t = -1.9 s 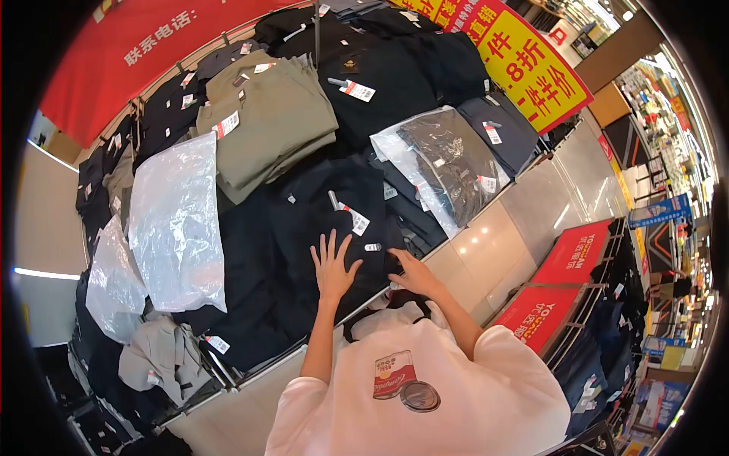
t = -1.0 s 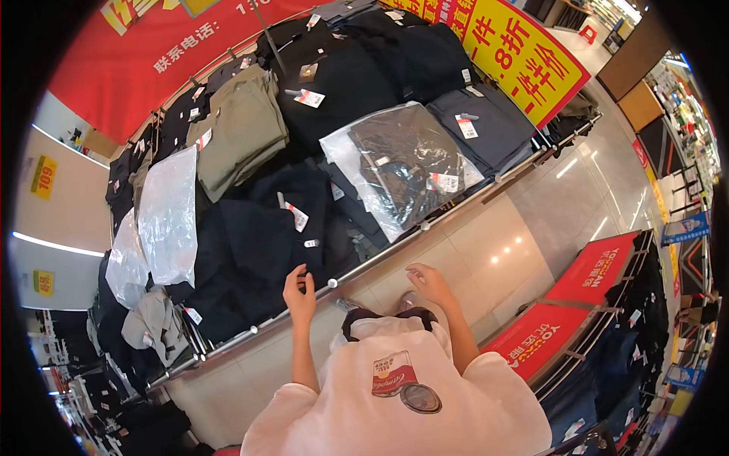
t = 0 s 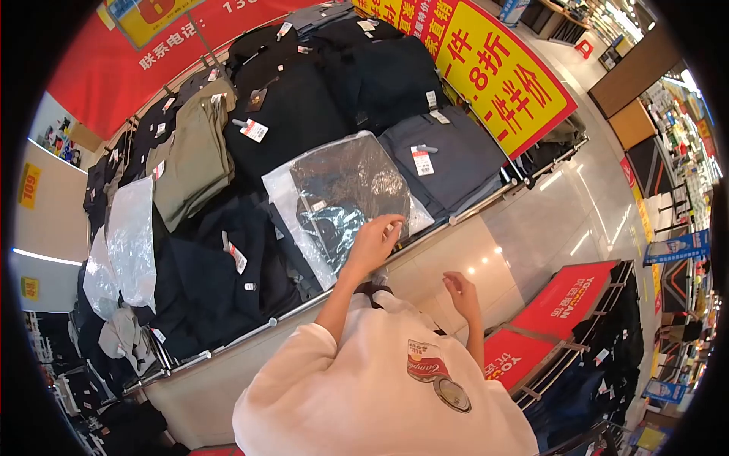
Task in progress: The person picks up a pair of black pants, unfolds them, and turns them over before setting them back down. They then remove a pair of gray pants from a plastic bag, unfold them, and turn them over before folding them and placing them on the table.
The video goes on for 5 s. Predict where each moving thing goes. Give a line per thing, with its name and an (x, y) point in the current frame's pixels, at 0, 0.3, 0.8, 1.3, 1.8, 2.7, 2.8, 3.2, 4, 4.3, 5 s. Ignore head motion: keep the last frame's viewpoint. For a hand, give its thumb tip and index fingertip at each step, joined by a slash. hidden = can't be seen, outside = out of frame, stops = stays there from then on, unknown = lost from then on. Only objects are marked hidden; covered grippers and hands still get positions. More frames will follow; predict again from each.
clear plastic garment bag: (344, 202) (344, 202) (344, 202) (344, 202) (344, 202) (347, 204) (350, 202) (364, 155) (405, 181) (398, 185) (419, 138)
dark gray pants: (351, 196) (351, 196) (351, 196) (351, 196) (351, 196) (353, 202) (356, 201) (374, 155) (411, 182) (405, 187) (424, 144)
left hand: (398, 231)/(401, 221) (377, 210)/(379, 203) (360, 208)/(358, 202) (376, 225)/(372, 220) (343, 230)/(322, 219) (334, 248)/(302, 251) (338, 248)/(314, 247) (359, 202)/(350, 195) (310, 189)/(313, 180) (349, 189)/(325, 193) (409, 193)/(396, 188)
right hand: (448, 280)/(447, 275) (448, 229)/(445, 225) (416, 185)/(409, 184) (407, 172)/(399, 173) (385, 172)/(387, 164) (377, 160)/(371, 158) (379, 156)/(371, 153) (405, 107)/(398, 90) (445, 153)/(425, 143) (445, 163)/(428, 152) (461, 97)/(452, 90)

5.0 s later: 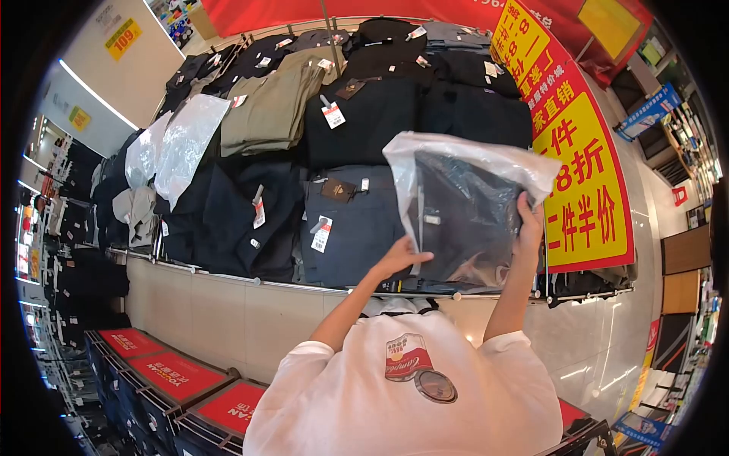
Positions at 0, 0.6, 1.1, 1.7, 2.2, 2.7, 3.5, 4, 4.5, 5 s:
clear plastic garment bag: (469, 207) (442, 216) (409, 221) (411, 222) (403, 234) (418, 227) (414, 230) (413, 240) (413, 233) (412, 230)
dark gray pants: (469, 217) (440, 225) (405, 239) (411, 243) (405, 247) (415, 244) (413, 244) (412, 250) (414, 245) (414, 241)
left hand: (429, 252)/(423, 240) (368, 224)/(370, 225) (343, 249)/(343, 249) (353, 260)/(351, 261) (363, 198)/(363, 192) (354, 150)/(357, 156) (360, 167)/(362, 164) (389, 187)/(390, 183) (334, 169)/(331, 166) (350, 181)/(350, 178)
right hand: (522, 194)/(519, 183) (517, 206)/(515, 195) (480, 193)/(469, 189) (472, 175)/(466, 175) (468, 181)/(462, 185) (499, 175)/(491, 170) (506, 162)/(517, 160) (400, 192)/(404, 182) (473, 184)/(475, 180) (488, 185)/(494, 173)

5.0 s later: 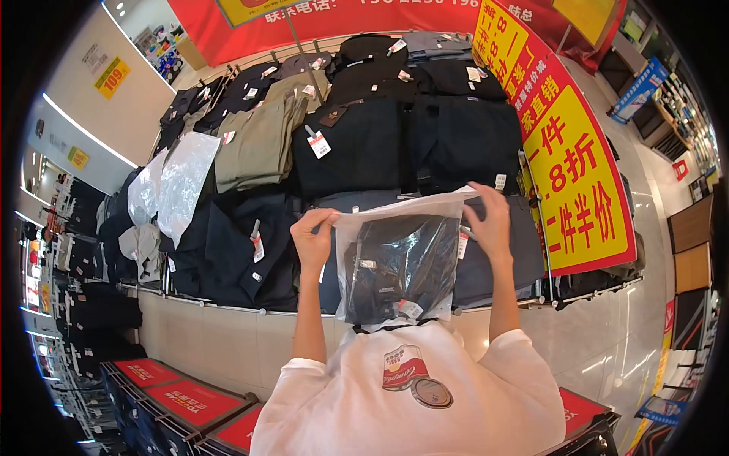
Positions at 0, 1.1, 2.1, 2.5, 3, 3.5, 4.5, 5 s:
dark gray pants: (401, 268) (394, 284) (399, 286) (394, 284) (395, 283) (398, 281) (396, 277) (393, 264)
left hand: (334, 215)/(333, 212) (382, 242)/(381, 246) (381, 269)/(379, 275) (360, 268)/(359, 278) (354, 258)/(356, 268) (354, 260)/(355, 270) (350, 265)/(353, 271) (351, 270)/(329, 242)
right hand: (472, 203)/(477, 190) (390, 246)/(397, 241) (417, 194)/(420, 194) (409, 182)/(412, 179) (394, 240)/(394, 233) (408, 222)/(399, 206) (395, 250)/(388, 227) (386, 247)/(379, 222)

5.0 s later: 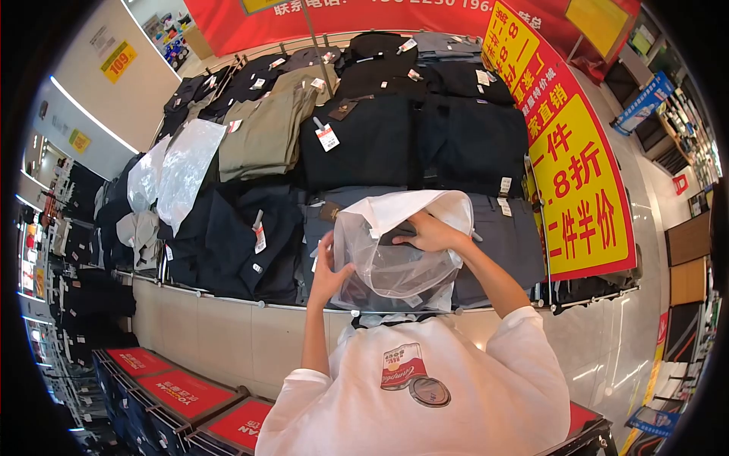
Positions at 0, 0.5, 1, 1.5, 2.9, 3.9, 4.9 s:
clear plastic garment bag: (399, 253) (405, 225) (386, 214) (396, 242) (366, 137) (355, 142) (355, 142)
dark gray pants: (401, 260) (418, 214) (448, 178) (505, 184) (484, 251) (455, 248) (391, 252)
left hand: (357, 265)/(336, 235) (338, 251)/(340, 261) (319, 255)/(325, 260) (326, 262)/(328, 262) (317, 105)/(308, 93) (384, 215)/(405, 219) (344, 251)/(343, 243)
right hand: (395, 242)/(388, 217) (429, 198)/(432, 175) (493, 157)/(483, 144) (539, 182)/(526, 169) (511, 245)/(501, 234) (492, 240)/(476, 227) (453, 236)/(448, 232)

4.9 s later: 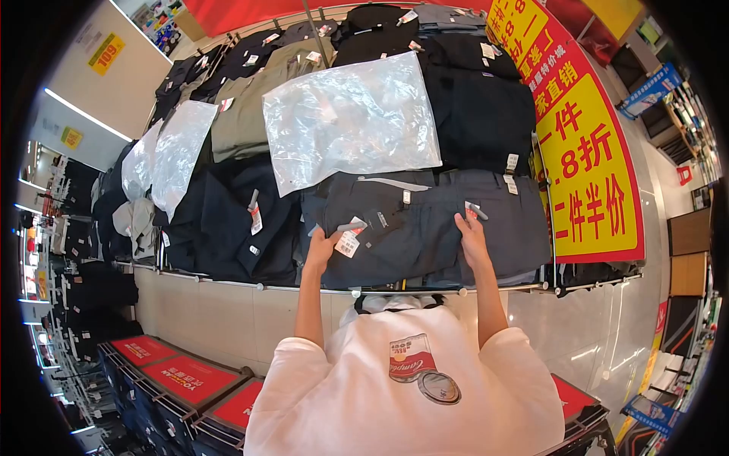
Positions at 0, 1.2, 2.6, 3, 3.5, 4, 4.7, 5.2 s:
dark gray pants: (393, 230) (389, 230) (392, 199) (390, 204) (406, 231) (433, 216) hidden hidden
left hand: (344, 230)/(343, 222) (333, 225)/(331, 233) (308, 215)/(316, 207) (312, 217)/(316, 208) (371, 223)/(371, 210) (425, 242)/(415, 210) (341, 221)/(347, 216) (431, 243)/(430, 212)
right hand: (458, 215)/(453, 210) (469, 212)/(466, 213) (475, 150)/(470, 149) (467, 155)/(463, 156) (424, 218)/(424, 217) (451, 217)/(448, 209) unknown

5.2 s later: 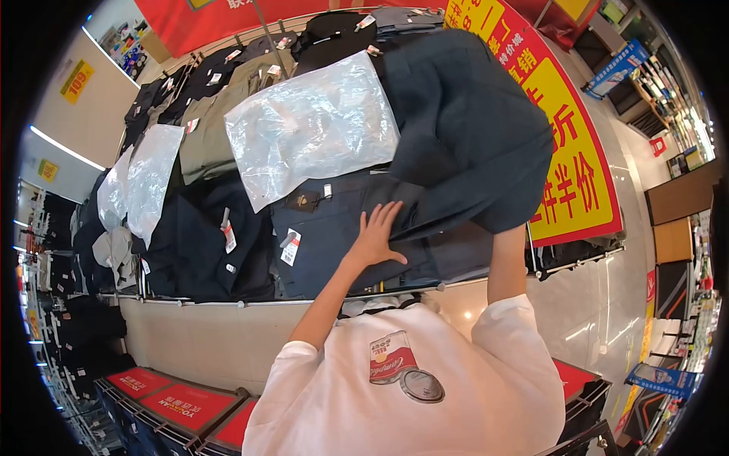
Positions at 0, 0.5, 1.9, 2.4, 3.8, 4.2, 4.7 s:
dark gray pants: hidden (437, 176) (394, 223) (392, 217) (372, 217) (361, 223) (356, 221)
left hand: (402, 242)/(397, 212) (274, 174)/(275, 175) (302, 224)/(293, 208) (385, 246)/(386, 215) (372, 270)/(380, 244) (341, 227)/(332, 204) (312, 218)/(298, 212)

